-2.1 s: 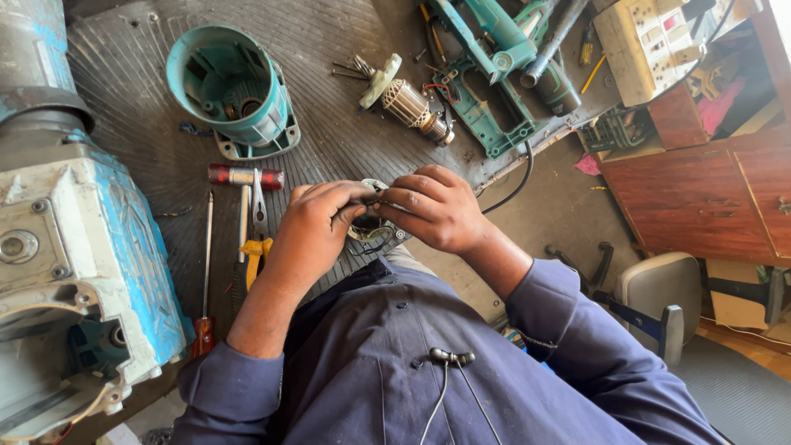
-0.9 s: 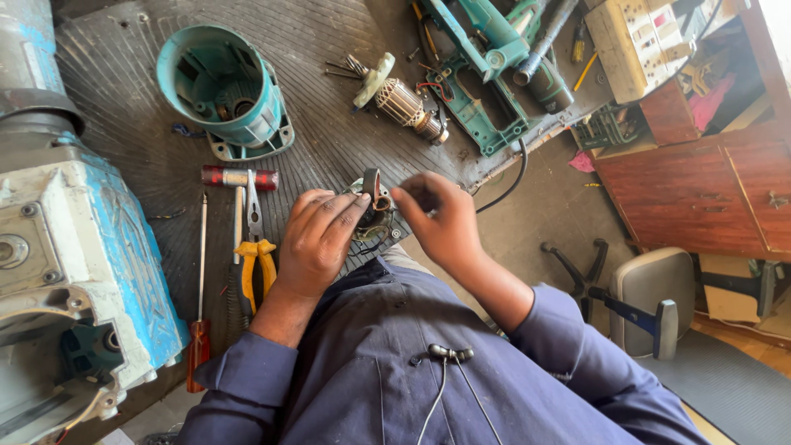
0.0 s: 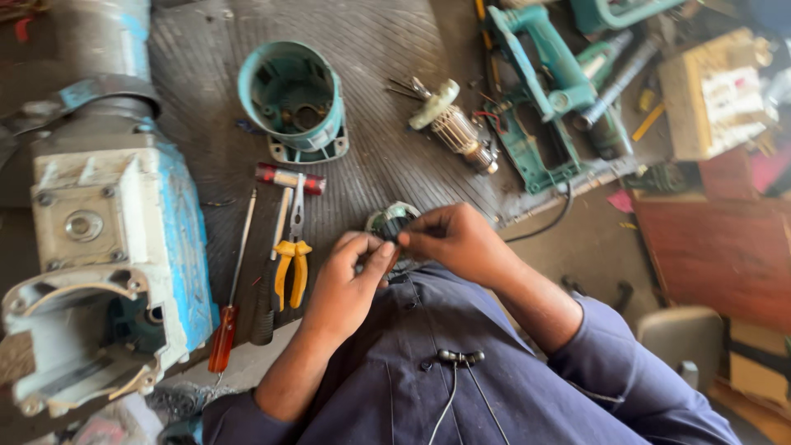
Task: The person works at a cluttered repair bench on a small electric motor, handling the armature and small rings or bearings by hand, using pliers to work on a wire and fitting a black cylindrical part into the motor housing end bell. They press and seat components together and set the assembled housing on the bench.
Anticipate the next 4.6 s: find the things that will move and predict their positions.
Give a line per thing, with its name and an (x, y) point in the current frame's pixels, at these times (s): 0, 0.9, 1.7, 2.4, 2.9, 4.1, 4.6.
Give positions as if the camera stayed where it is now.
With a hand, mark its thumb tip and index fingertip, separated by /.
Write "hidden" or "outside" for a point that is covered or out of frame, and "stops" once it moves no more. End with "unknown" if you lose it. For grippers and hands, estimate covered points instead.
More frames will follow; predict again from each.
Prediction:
round motor stator housing with pale green rim: (394, 230) (388, 235) (390, 228) (396, 219) (403, 206) (396, 217) (393, 217)
left hand: (390, 248)/(388, 254) (405, 282)/(375, 258) (354, 261)/(365, 242) (378, 252)/(371, 246) (435, 378)/(433, 371) (391, 242)/(389, 228) (384, 237)/(392, 222)
right hand: (403, 239)/(405, 239) (385, 262)/(386, 253) (367, 269)/(376, 245) (374, 246)/(380, 238) (372, 218)/(379, 209) (408, 223)/(406, 219) (407, 221)/(400, 218)

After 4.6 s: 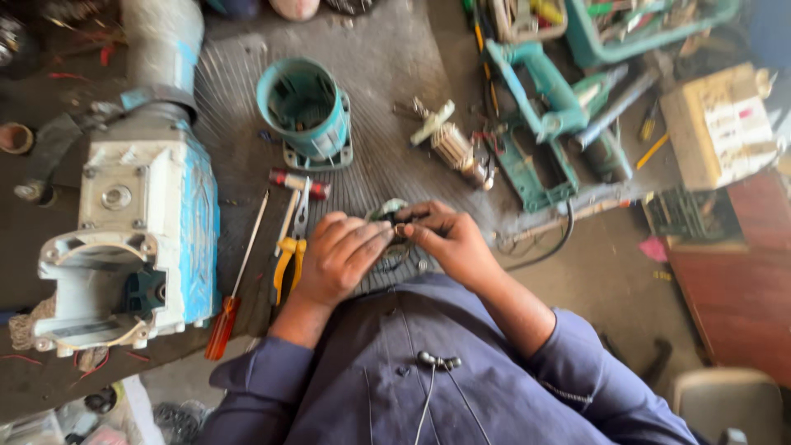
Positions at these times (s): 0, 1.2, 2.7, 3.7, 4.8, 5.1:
round motor stator housing with pale green rim: (393, 227) (383, 234) (384, 236) (371, 241) (377, 238) (371, 245)
left hand: (382, 244)/(389, 230) (371, 245)/(371, 238) (369, 245)/(366, 236) (338, 264)/(334, 234) (280, 248)/(331, 261) (272, 274)/(354, 241)
right hand: (408, 234)/(401, 232) (431, 241)/(430, 219) (401, 270)/(396, 241) (395, 265)/(376, 214) (366, 271)/(393, 194) (367, 273)/(371, 231)

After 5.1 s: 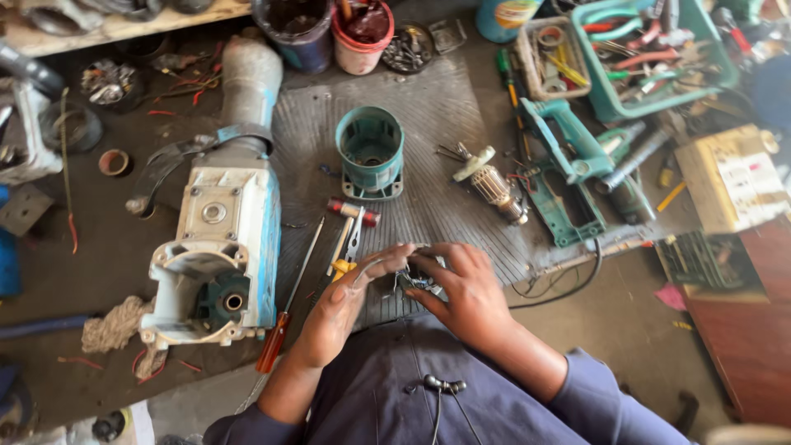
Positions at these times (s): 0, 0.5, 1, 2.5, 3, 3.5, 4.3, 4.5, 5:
small thin metal wire piece: hidden hidden (434, 282) (449, 328) (448, 339) (456, 353) (445, 344) (446, 343) (445, 334)
left hand: (343, 286)/(407, 264) (337, 257)/(359, 233) (429, 292)/(431, 279) (446, 343)/(439, 334) (440, 354)/(444, 348) (439, 364)/(444, 365) (428, 343)/(432, 342) (421, 350)/(427, 352) (427, 333)/(428, 327)
right hand: (410, 296)/(417, 257) (406, 284)/(406, 268) (435, 292)/(445, 276) (466, 332)/(457, 322) (469, 376)/(464, 360) (461, 381)/(463, 356) (452, 364)/(454, 349) (444, 379)/(438, 372) (463, 363)/(461, 343)

